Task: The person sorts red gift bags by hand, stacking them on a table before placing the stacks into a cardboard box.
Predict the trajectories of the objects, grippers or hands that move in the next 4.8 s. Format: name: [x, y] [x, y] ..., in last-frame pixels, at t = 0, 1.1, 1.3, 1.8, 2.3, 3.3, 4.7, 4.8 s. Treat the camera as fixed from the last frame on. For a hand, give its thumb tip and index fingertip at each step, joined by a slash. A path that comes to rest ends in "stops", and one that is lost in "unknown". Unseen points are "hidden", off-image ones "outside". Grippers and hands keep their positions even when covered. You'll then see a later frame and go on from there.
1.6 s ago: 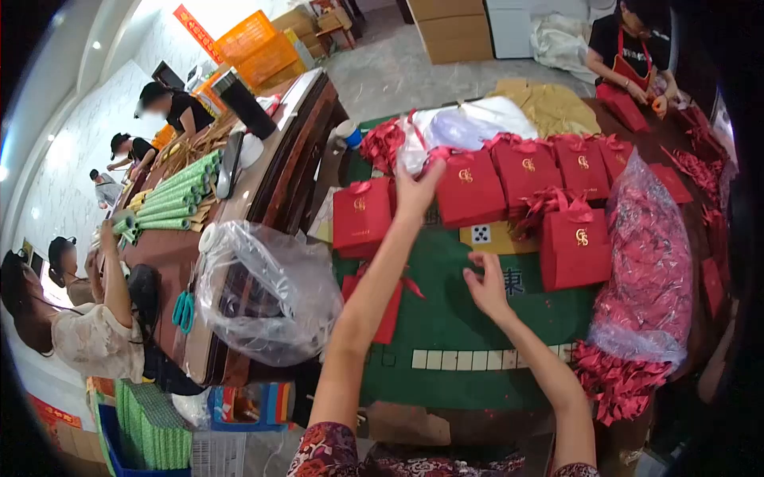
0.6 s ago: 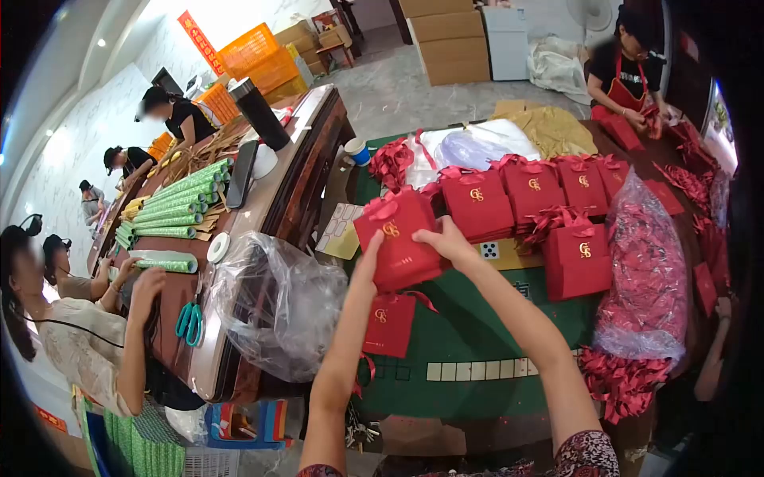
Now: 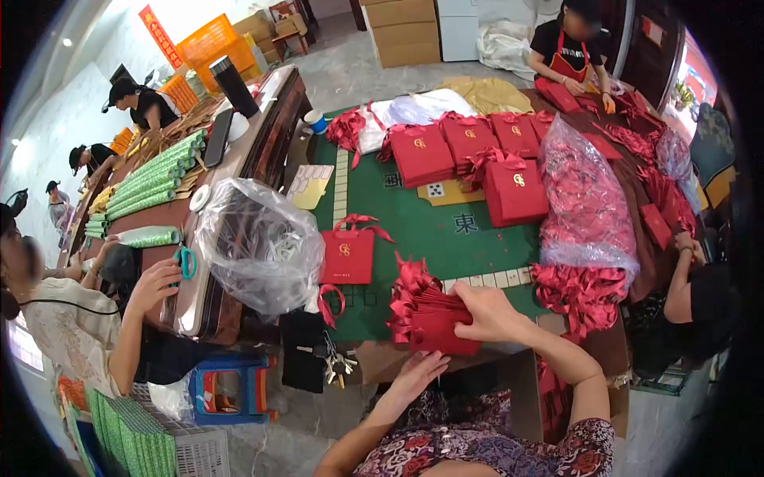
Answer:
stack of red gift bags with ribbon handles: [437, 320] [444, 328] [448, 325] stops
left hand: [434, 355]/[435, 345] [439, 354]/[429, 322] [440, 354]/[431, 320] [439, 353]/[431, 317] [438, 353]/[430, 318] [439, 354]/[431, 317] [428, 370]/[418, 288] [432, 370]/[421, 291]
right hand: [456, 325]/[455, 294] [410, 253]/[408, 247] [450, 276]/[445, 273] [491, 319]/[492, 307] [487, 326]/[489, 309] [493, 345]/[488, 309] [459, 356]/[482, 300] [455, 359]/[478, 302]

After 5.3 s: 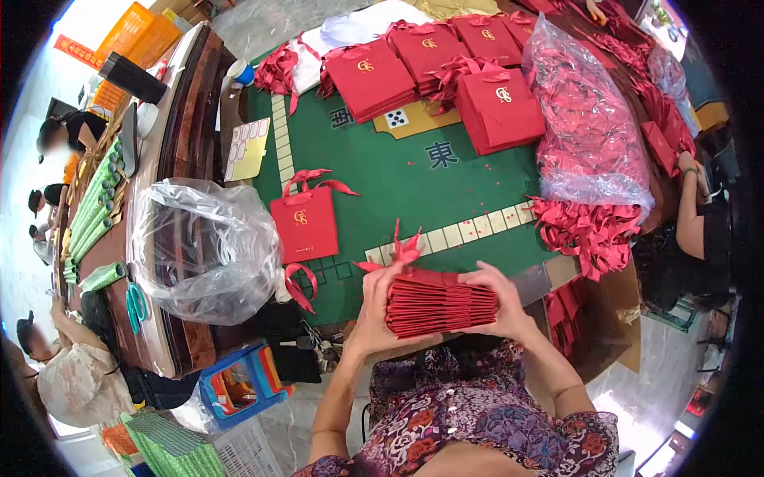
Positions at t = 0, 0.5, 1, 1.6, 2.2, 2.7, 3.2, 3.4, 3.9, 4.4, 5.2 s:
stack of red gift bags with ribbon handles: [439, 303] [440, 305] [439, 306] [424, 273] [416, 213] [406, 136] [400, 101] [405, 115] [419, 121] [426, 123] [429, 120]
left hand: [428, 338]/[394, 262] [425, 329]/[406, 281] [422, 329]/[406, 283] [384, 273]/[337, 225] [382, 200]/[401, 193] [378, 122]/[355, 112] [364, 81]/[339, 89] [371, 97]/[358, 101] [391, 113]/[384, 122] [403, 107]/[383, 121] [330, 181]/[289, 176]
right hand: [461, 330]/[472, 279] [476, 331]/[477, 274] [473, 339]/[476, 265] [450, 258]/[455, 217] [441, 201]/[446, 182] [428, 101]/[431, 104] [425, 51]/[435, 59] [415, 67]/[435, 84] [425, 145]/[439, 111] [449, 162]/[437, 129] [386, 236]/[381, 207]

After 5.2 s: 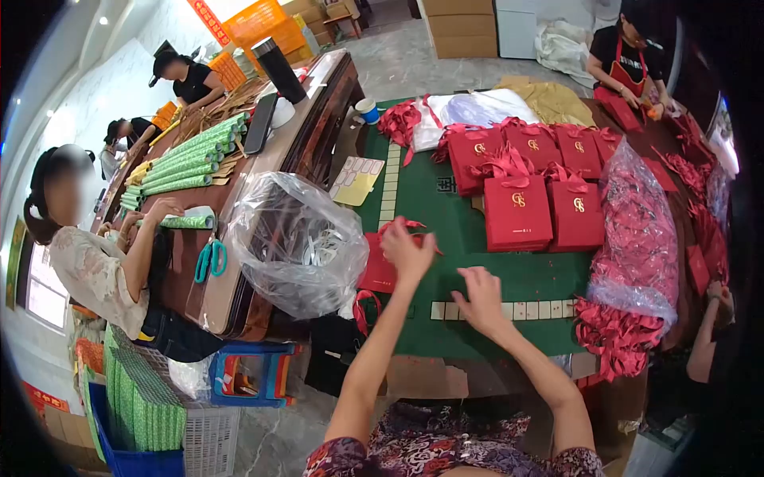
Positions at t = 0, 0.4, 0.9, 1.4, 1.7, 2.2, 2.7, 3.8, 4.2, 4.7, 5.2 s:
red gift bag with ribbon handles: [378, 265] [394, 263] [474, 346] [510, 344] [535, 290] [547, 294] stops
crumpled white tissue: hidden hidden hidden hidden hidden [615, 358] [615, 358] [614, 356] [603, 404] [601, 398] [601, 398]
left hand: [427, 234]/[395, 218] [379, 250]/[358, 241] [446, 353]/[442, 330] [480, 354]/[480, 333] [510, 305]/[505, 277] [533, 322]/[528, 301] [543, 454]/[557, 444] [540, 451]/[557, 441] stops
right hand: [458, 293]/[464, 268] [410, 257]/[427, 245] [490, 337]/[494, 321] [532, 344]/[545, 326] [561, 301]/[582, 285] [570, 437]/[573, 433] [544, 444]/[542, 449] [609, 361]/[613, 356] [601, 405]/[606, 405] [594, 394]/[599, 400] [570, 379]/[561, 372]

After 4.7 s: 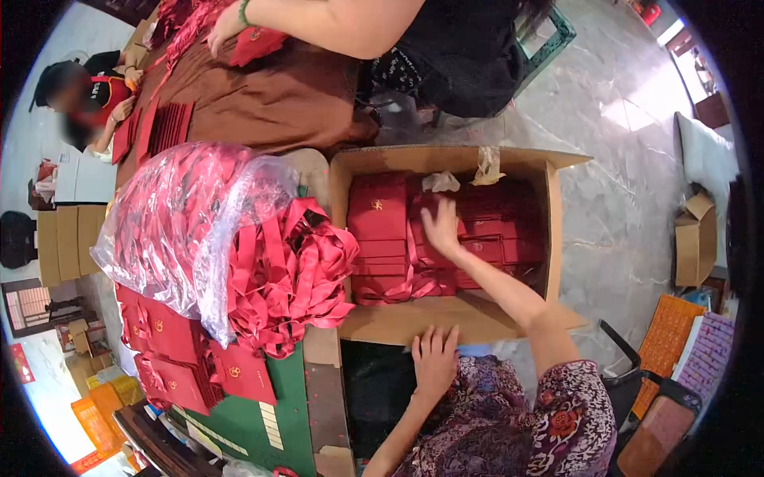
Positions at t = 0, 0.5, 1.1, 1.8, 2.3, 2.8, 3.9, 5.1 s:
thick stack of flat red bags: [378, 222] [378, 222] [378, 222] [371, 221] [368, 218] [369, 218] [388, 210] [278, 457]
left hand: [457, 352]/[455, 328] [457, 355]/[456, 332] [456, 359]/[445, 339] [459, 352]/[455, 330] unknown
right hand: [424, 214]/[439, 200] [395, 251]/[386, 257] [383, 259]/[398, 268] [389, 208]/[399, 229] [383, 200]/[397, 213] [384, 206]/[404, 204] [400, 198]/[397, 198] outside

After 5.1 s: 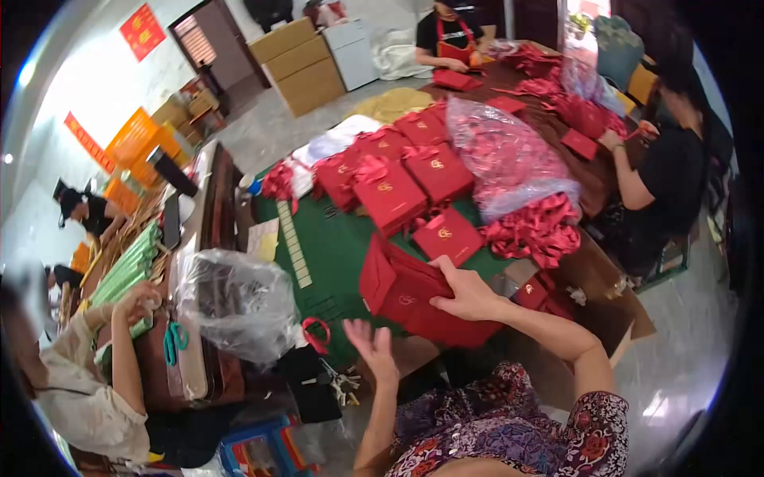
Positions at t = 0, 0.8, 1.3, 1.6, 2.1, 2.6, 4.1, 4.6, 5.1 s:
thick stack of flat red bags: [418, 296] [394, 295] [405, 301] [407, 304] [405, 305] [377, 314] stops
small bundle of flat red bags: hidden hidden hidden hidden hidden [449, 246] [375, 245] [417, 243] [381, 229]
left hand: [385, 328]/[349, 317] [386, 314]/[347, 285] [385, 314]/[346, 288] [386, 320]/[346, 297] [385, 318]/[345, 300] [383, 321]/[344, 303] [385, 323]/[342, 296] stops
right hand: [437, 300]/[438, 268] [423, 317]/[410, 265] [459, 305]/[456, 267] [454, 305]/[457, 278] [466, 297]/[471, 275] [475, 283]/[483, 267] [406, 267]/[405, 253] [454, 245]/[456, 240] [458, 282]/[461, 258]

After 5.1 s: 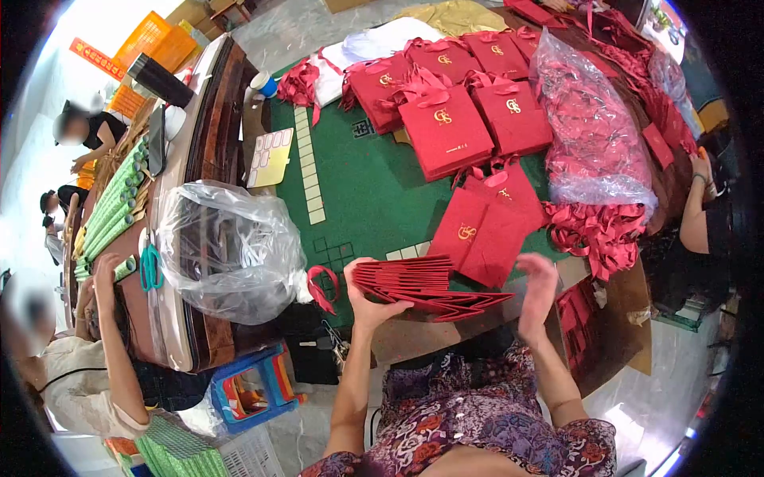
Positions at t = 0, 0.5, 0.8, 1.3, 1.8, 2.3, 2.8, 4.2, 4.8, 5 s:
thick stack of flat red bags: [406, 280] [403, 277] [402, 277] [379, 282] [405, 322] [420, 325] [420, 329] [413, 353] [405, 364] [416, 356]
thin bundle of flat red bags: hidden [462, 301] [480, 303] [503, 283] [465, 262] [459, 268] [459, 268] [460, 270] [442, 261] [419, 307]
left hand: [413, 303]/[366, 261] [415, 312]/[362, 257] [415, 309]/[365, 260] [395, 296]/[342, 273] [412, 339]/[368, 294] [423, 347]/[383, 292] [427, 354]/[375, 293] [389, 380]/[417, 354] [379, 391]/[408, 370] [392, 374]/[421, 352]
right hand: [517, 289]/[528, 255] [468, 313]/[492, 296] [493, 312]/[518, 298] [524, 293]/[546, 280] [492, 262]/[531, 237] [462, 345]/[469, 312] [432, 354]/[454, 322] [483, 302]/[464, 284] [488, 274]/[473, 255] [468, 304]/[456, 290]

